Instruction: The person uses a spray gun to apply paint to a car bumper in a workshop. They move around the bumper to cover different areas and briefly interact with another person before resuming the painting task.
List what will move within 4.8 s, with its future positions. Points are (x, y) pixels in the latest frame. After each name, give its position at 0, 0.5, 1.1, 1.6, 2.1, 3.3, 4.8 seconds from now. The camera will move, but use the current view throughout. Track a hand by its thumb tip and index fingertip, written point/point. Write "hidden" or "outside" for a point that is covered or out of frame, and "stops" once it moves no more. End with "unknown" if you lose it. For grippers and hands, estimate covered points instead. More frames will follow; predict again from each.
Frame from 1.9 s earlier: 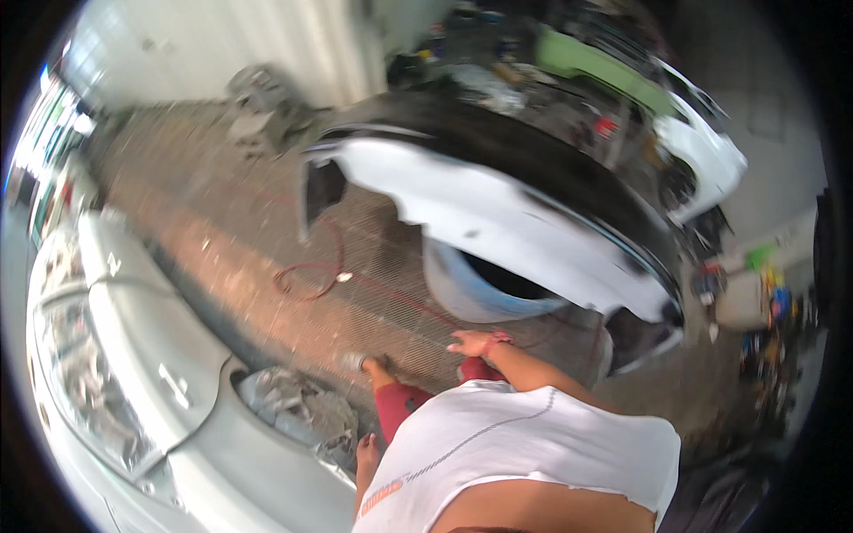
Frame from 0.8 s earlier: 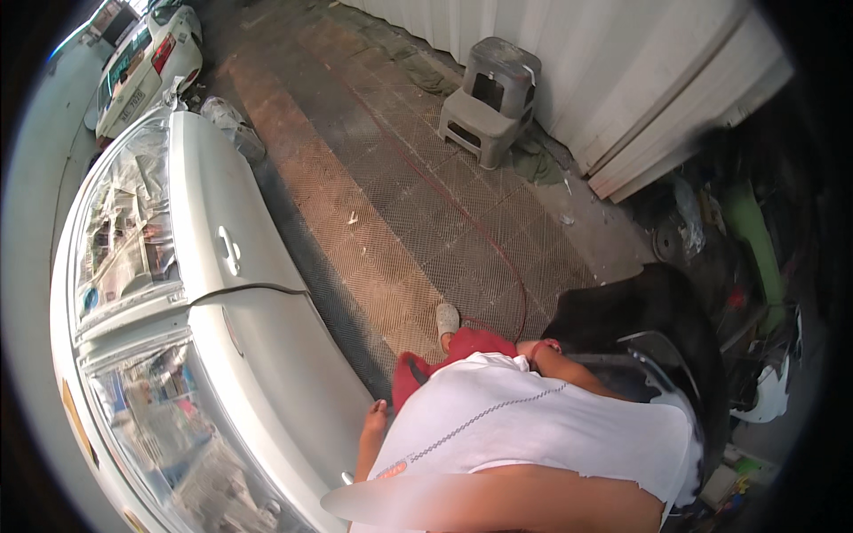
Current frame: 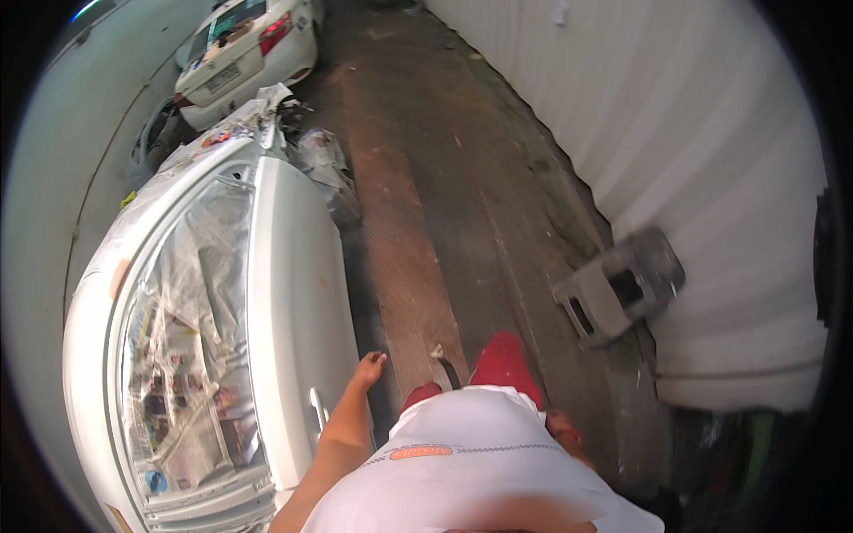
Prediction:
left hand: (386, 356)/(379, 355) (412, 288)/(405, 297) (375, 163)/(371, 176) (360, 129)/(357, 139) (347, 105)/(349, 113) (259, 78)/(258, 86) (168, 146)/(170, 153)
right hand: (542, 413)/(549, 411) (554, 257)/(558, 259) (490, 148)/(496, 152) (463, 96)/(471, 101) (377, 43)/(382, 44) (260, 76)/(258, 82) (179, 134)/(181, 136)

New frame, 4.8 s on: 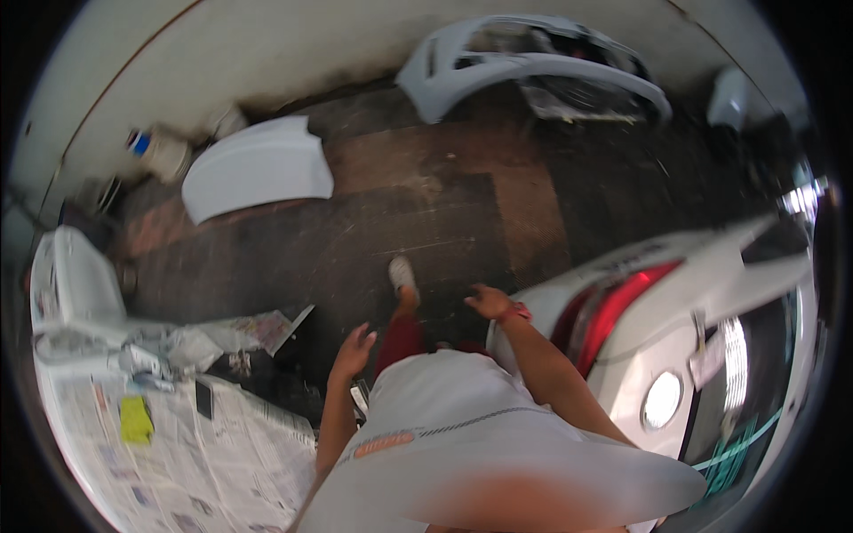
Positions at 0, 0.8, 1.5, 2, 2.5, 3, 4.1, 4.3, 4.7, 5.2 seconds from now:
left hand: (374, 334)/(365, 324) (355, 191)/(350, 197) (417, 136)/(408, 144) (455, 128)/(452, 137) (467, 124)/(460, 133) (501, 133)/(490, 142) (502, 154)/(494, 164) (517, 123)/(505, 133) (559, 93)/(550, 111) (563, 76)/(551, 102)
right hand: (466, 300)/(473, 288) (508, 245)/(518, 251) (563, 164)/(569, 173) (570, 181)/(572, 196) (596, 150)/(599, 160) (615, 163)/(617, 174) (599, 106)/(598, 115) (605, 67)/(597, 75) (588, 41)/(577, 54) (578, 33)/(564, 46)

